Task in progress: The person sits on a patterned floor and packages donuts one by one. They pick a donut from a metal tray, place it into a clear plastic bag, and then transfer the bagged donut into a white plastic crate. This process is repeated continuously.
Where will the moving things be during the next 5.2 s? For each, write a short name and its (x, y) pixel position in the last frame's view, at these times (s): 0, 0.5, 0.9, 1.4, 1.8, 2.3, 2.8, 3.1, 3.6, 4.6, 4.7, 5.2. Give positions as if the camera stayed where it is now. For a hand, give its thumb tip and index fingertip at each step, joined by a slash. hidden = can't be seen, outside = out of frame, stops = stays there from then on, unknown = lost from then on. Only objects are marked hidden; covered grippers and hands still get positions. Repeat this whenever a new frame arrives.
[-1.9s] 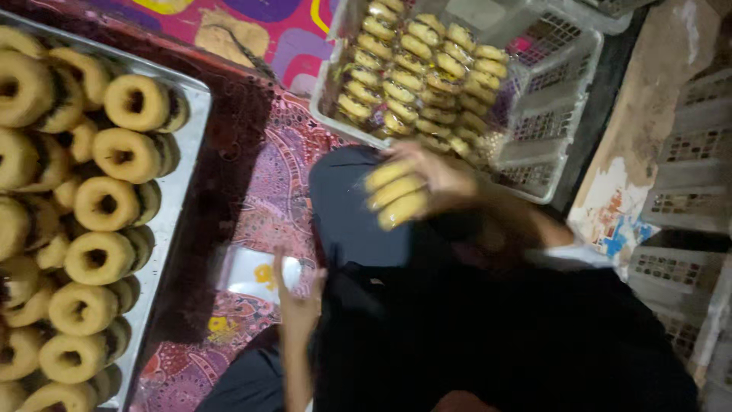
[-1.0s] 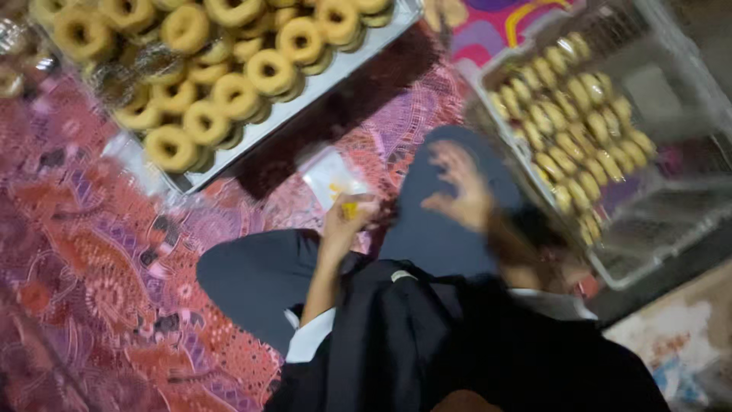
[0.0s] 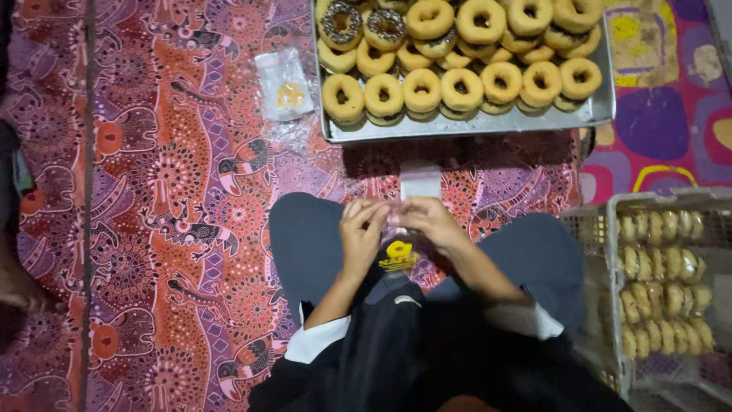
chocolate sprinkle donut: (340, 23) (340, 23) (340, 23) (378, 175) (410, 190) (429, 246) (406, 251) (393, 254) (324, 228) (491, 191) stops
clear plastic bag with yellow logo: (397, 247) (377, 214) (305, 168) (348, 162) (399, 169) (428, 239) (407, 253) (395, 261) (328, 233) (491, 191) stops
chocolate sprinkle donut: (430, 18) (430, 18) (430, 18) (430, 18) (430, 18) (430, 18) (430, 18) (430, 18) (430, 18) (430, 18) (430, 18) (422, 210)
clear plastic bag with yellow logo: (421, 183) (421, 183) (421, 183) (421, 183) (421, 183) (421, 183) (421, 183) (421, 183) (421, 183) (392, 178) (355, 188) (371, 150)
left hand: (383, 209)/(386, 202) (356, 198)/(377, 190) (280, 164)/(296, 151) (332, 161)/(362, 149) (403, 182)/(399, 168) (414, 207)/(425, 201) (436, 246)/(458, 232) (371, 225)/(375, 226) (321, 252)/(314, 240) (381, 190)/(373, 184) (342, 184)/(361, 176) (348, 149)/(374, 140)
right hand: (394, 220)/(395, 220) (404, 209)/(392, 207) (348, 63)/outside (395, 204)/(453, 144) (416, 206)/(463, 160) (440, 214)/(437, 202) (456, 294)/(438, 261) (407, 215)/(393, 214) (349, 233)/(352, 215) (403, 238)/(397, 202) (411, 214)/(398, 202) (444, 186)/(422, 179)

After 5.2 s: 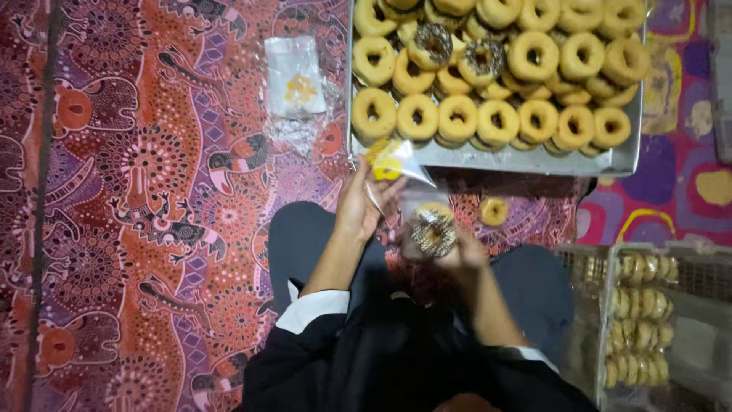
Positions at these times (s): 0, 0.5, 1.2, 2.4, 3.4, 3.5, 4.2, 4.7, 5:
chocolate sprinkle donut: (432, 232) (424, 233) (413, 229) hidden (499, 198) (504, 206) (497, 211) stops
clear plastic bag with yellow logo: (392, 167) (424, 209) (415, 224) hidden (499, 200) (504, 207) (496, 211) stops
chocolate sprinkle donut: (373, 112) (373, 112) (373, 112) (373, 112) (373, 112) (373, 112) (373, 112) (365, 111) (405, 246)
clear plastic bag with yellow logo: (427, 212) (427, 212) (427, 212) (427, 212) (427, 212) (427, 212) (421, 229) (311, 184) (361, 188)
left hand: (358, 156)/(385, 148) (425, 211)/(429, 192) (403, 212)/(412, 206) (450, 297)/(463, 294) (390, 217)/(376, 203) (393, 211)/(374, 194) (401, 224)/(375, 183) (285, 186)/(304, 171) (331, 179)/(357, 167)
right hand: (452, 205)/(428, 193) (435, 237)/(455, 206) (414, 247)/(472, 192) (450, 319)/(438, 287) (487, 196)/(496, 198) (463, 197)/(466, 201) (399, 228)/(403, 226) (349, 116)/(367, 107) (422, 222)/(405, 208)

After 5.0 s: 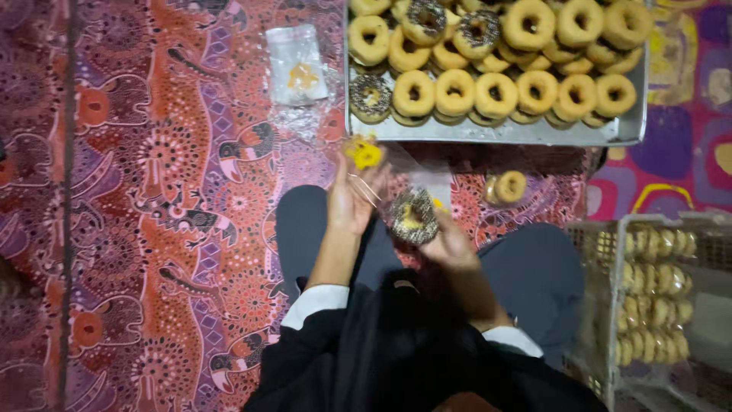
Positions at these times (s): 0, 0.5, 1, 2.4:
chocolate sprinkle donut: (413, 217) (428, 210) (454, 255) (494, 173)
clear plastic bag with yellow logo: (366, 159) (423, 181) (461, 249) (500, 173)
left hand: (339, 154)/(365, 142) (432, 187)/(433, 168) (442, 220)/(452, 219) (484, 177)/(480, 170)
right hand: (432, 196)/(415, 183) (445, 218)/(462, 175) (474, 234)/(468, 215) (500, 171)/(490, 173)

